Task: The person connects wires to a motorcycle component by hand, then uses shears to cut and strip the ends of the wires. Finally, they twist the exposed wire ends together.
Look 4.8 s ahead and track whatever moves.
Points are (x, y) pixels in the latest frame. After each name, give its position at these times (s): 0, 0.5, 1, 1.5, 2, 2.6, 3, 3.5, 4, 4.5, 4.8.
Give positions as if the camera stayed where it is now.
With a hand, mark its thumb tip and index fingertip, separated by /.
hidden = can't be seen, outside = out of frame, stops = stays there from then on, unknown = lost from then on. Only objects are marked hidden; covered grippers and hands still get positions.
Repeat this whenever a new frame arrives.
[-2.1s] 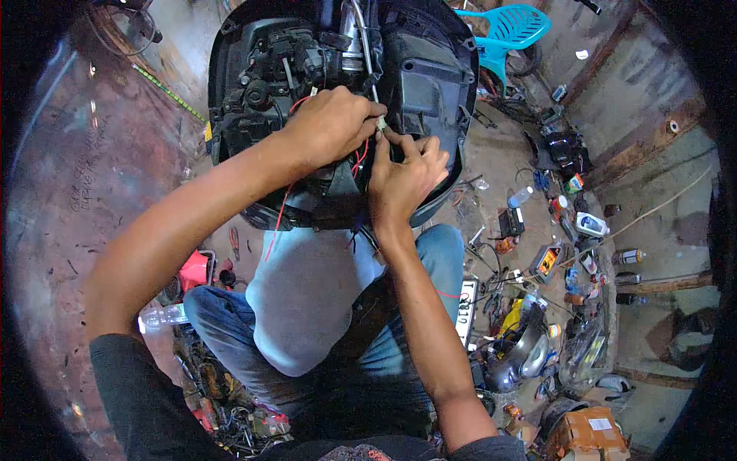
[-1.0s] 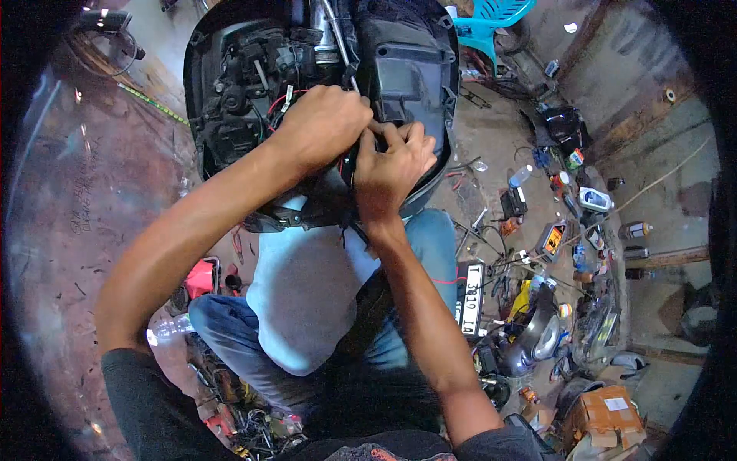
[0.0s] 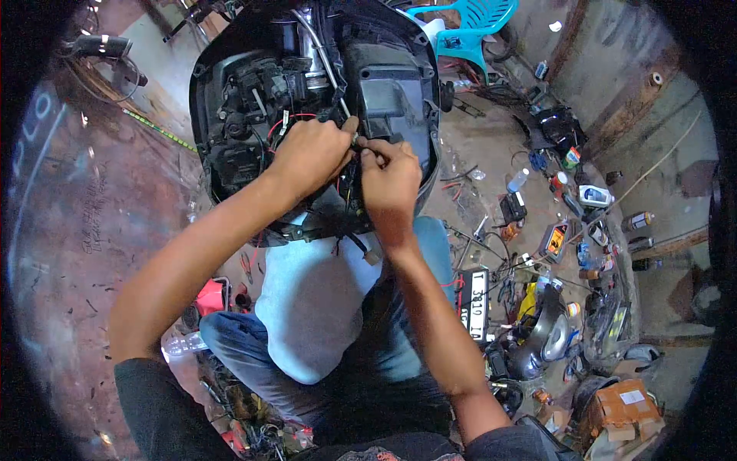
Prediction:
short red wire with white connector: (341, 177) hidden hidden hidden (339, 166) (340, 161) (340, 164) (339, 167) (339, 171) (338, 174) (337, 179)
long red wire with black fuse holder: (276, 127) (276, 127) (276, 127) (276, 127) (312, 190) (310, 178) (321, 176) (322, 179) (324, 184) (319, 193) (311, 197)
left hand: (345, 151)/(343, 127) (344, 145)/(343, 118) (346, 140)/(347, 120) (355, 144)/(346, 123) (346, 122)/(345, 116) (345, 122)/(341, 120) (352, 130)/(351, 121) (349, 131)/(344, 122) (354, 137)/(347, 130) stops
right hand: (370, 152)/(368, 145) (390, 159)/(383, 149) (387, 166)/(381, 158) (362, 180)/(360, 172) (344, 171)/(363, 157) (352, 154)/(350, 161) (354, 146)/(348, 156) (352, 148)/(350, 150) (351, 154)/(356, 151) (355, 152)/(352, 156) (353, 154)/(354, 149)

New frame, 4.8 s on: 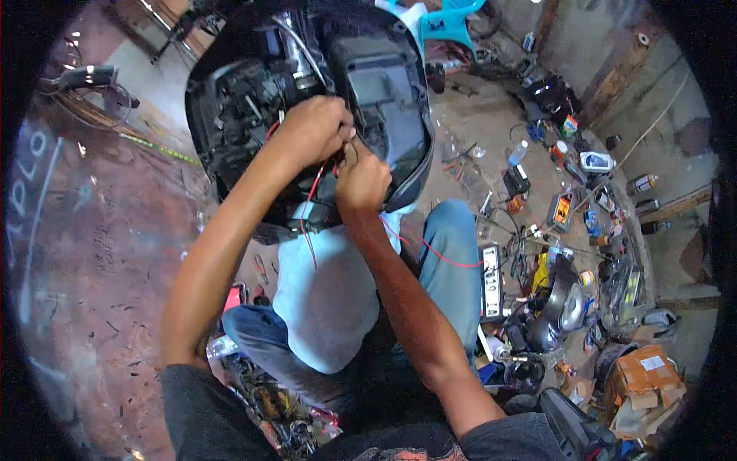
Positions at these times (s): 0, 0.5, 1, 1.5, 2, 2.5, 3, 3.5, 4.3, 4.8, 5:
long red wire with black fuse holder: (313, 190) (320, 181) (308, 184) (303, 189) (300, 194) (271, 128) stops
right hand: (349, 145)/(349, 140) (349, 141)/(346, 144) (350, 137)/(343, 143) (351, 140)/(342, 148) (350, 133)/(342, 150) (352, 129)/(342, 155) (354, 130)/(340, 151) (356, 133)/(342, 155) (358, 129)/(345, 146) stops

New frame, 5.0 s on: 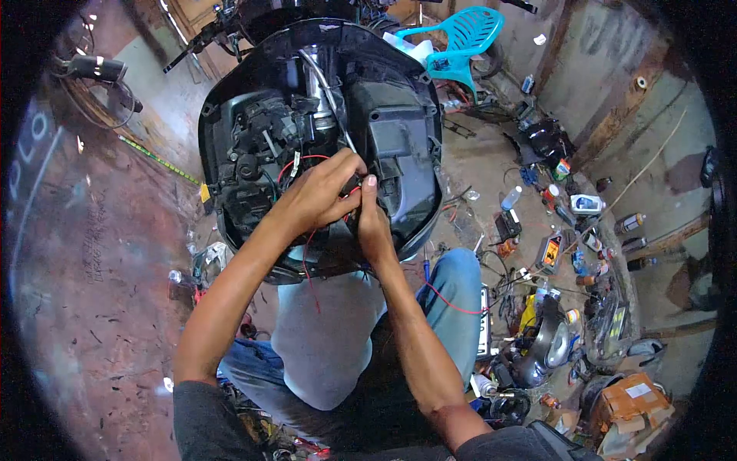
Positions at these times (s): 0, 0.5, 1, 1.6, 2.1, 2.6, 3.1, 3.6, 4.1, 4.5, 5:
short red wire with white connector: hidden hidden hidden hidden hidden hidden (338, 223) (323, 236) (351, 247) (367, 252) (379, 204)
long red wire with black fuse holder: (287, 166) (287, 166) (287, 166) (287, 166) (287, 166) (287, 166) (300, 201) (280, 209) (297, 202) stops
left hand: (364, 192)/(358, 173) (362, 193)/(359, 170) (361, 195)/(359, 175) (361, 194)/(362, 175) (360, 196)/(352, 175) (363, 205)/(365, 167) (313, 284)/(303, 263) (312, 275)/(310, 268) (346, 318)/(356, 311) (374, 331)/(374, 328) (313, 245)/(313, 236)
right hand: (377, 179)/(351, 191) (377, 182)/(351, 194) (376, 181)/(353, 200) (378, 181)/(351, 203) (375, 178)/(351, 213) (376, 185)/(352, 205) (429, 273)/(421, 254) (376, 328)/(370, 312) (399, 280)/(392, 270) (368, 245)/(370, 220) (386, 205)/(377, 199)

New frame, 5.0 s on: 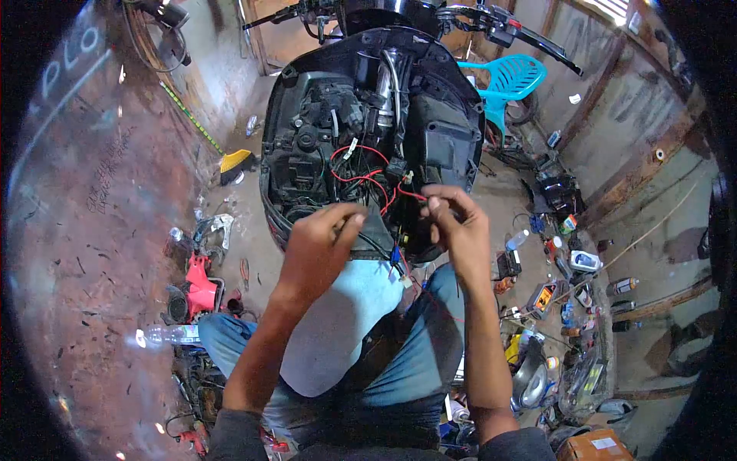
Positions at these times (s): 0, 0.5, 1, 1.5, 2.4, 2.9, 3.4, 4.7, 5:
short red wire with white connector: (424, 199) (420, 228) (437, 225) (462, 191) (402, 231) (409, 240) (467, 188) (438, 164) (442, 167)
left hand: (362, 218)/(361, 212) (381, 187)/(365, 193) (383, 195)/(369, 192) (379, 194)/(369, 193) (386, 209)/(373, 202) (405, 256)/(392, 247) (377, 244)/(370, 239) (379, 269)/(373, 253) (377, 265)/(371, 250)
right hand: (433, 200)/(425, 194) (428, 249)/(420, 236) (436, 265)/(428, 247) (462, 215)/(455, 208) (426, 244)/(429, 223) (405, 295)/(408, 281) (460, 232)/(459, 226) (428, 191)/(428, 178) (432, 190)/(432, 179)

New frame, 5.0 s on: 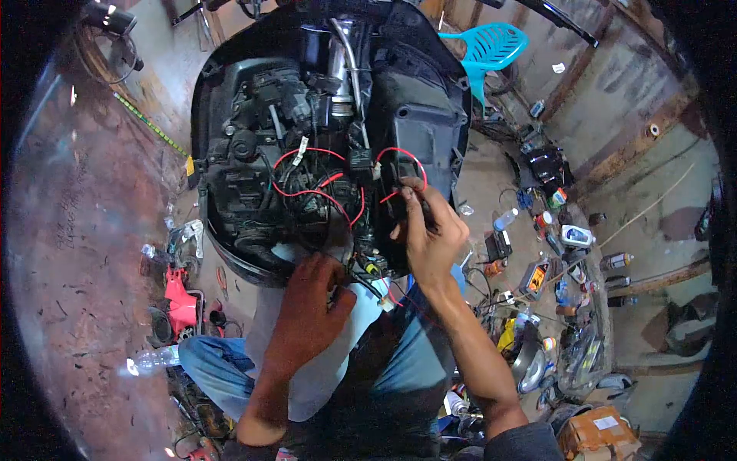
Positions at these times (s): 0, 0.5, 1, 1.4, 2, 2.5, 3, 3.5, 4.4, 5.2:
short red wire with white connector: (419, 166) (393, 171) (389, 159) (391, 166) (435, 137) (413, 183) (393, 166) (386, 235) stops
long red wire with black fuse holder: (313, 192) (313, 192) (313, 192) (313, 192) (311, 182) (329, 206) (330, 178) (419, 222) (454, 150) (386, 251)
left hand: (347, 295)/(337, 277) (350, 293)/(343, 279) (347, 295)/(337, 282) (348, 291)/(342, 280) (332, 188)/(323, 196) (316, 189)/(331, 192) (296, 175)/(310, 164) (309, 236)/(316, 215) (354, 231)/(359, 223) (205, 290)/(250, 310)
right hand: (409, 196)/(408, 181) (373, 200)/(374, 194) (365, 201)/(383, 174) (367, 202)/(378, 181) (439, 190)/(438, 180) (385, 213)/(369, 210) (346, 218)/(340, 215) (536, 221)/(491, 195) (671, 86)/(576, 4) unknown

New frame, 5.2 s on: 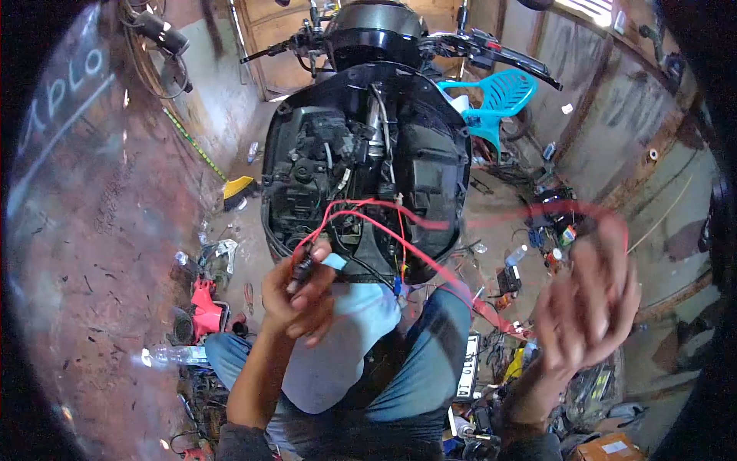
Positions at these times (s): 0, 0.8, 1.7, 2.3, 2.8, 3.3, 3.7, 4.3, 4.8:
short red wire with white connector: (404, 248) (404, 248) (404, 248) (407, 250) (423, 249) (413, 258) (396, 262) (396, 249) (427, 191)
long red wire with black fuse holder: (403, 240) (238, 290) (270, 225) stops
left hand: (283, 247)/(316, 257) (161, 383)/(176, 392) (167, 366)/(172, 368) (188, 346)/(187, 344) (381, 273)/(378, 260) (401, 271)/(400, 260) (395, 263)/(395, 263) (394, 258)/(392, 253) (391, 250)/(380, 237)
right hand: (635, 274)/(615, 257) (434, 352)/(439, 354) (425, 327)/(422, 316) (409, 311)/(412, 302) (446, 306)/(438, 306) (433, 328)/(429, 327) (395, 340)/(394, 336) (395, 249)/(400, 247) (433, 193)/(426, 193)

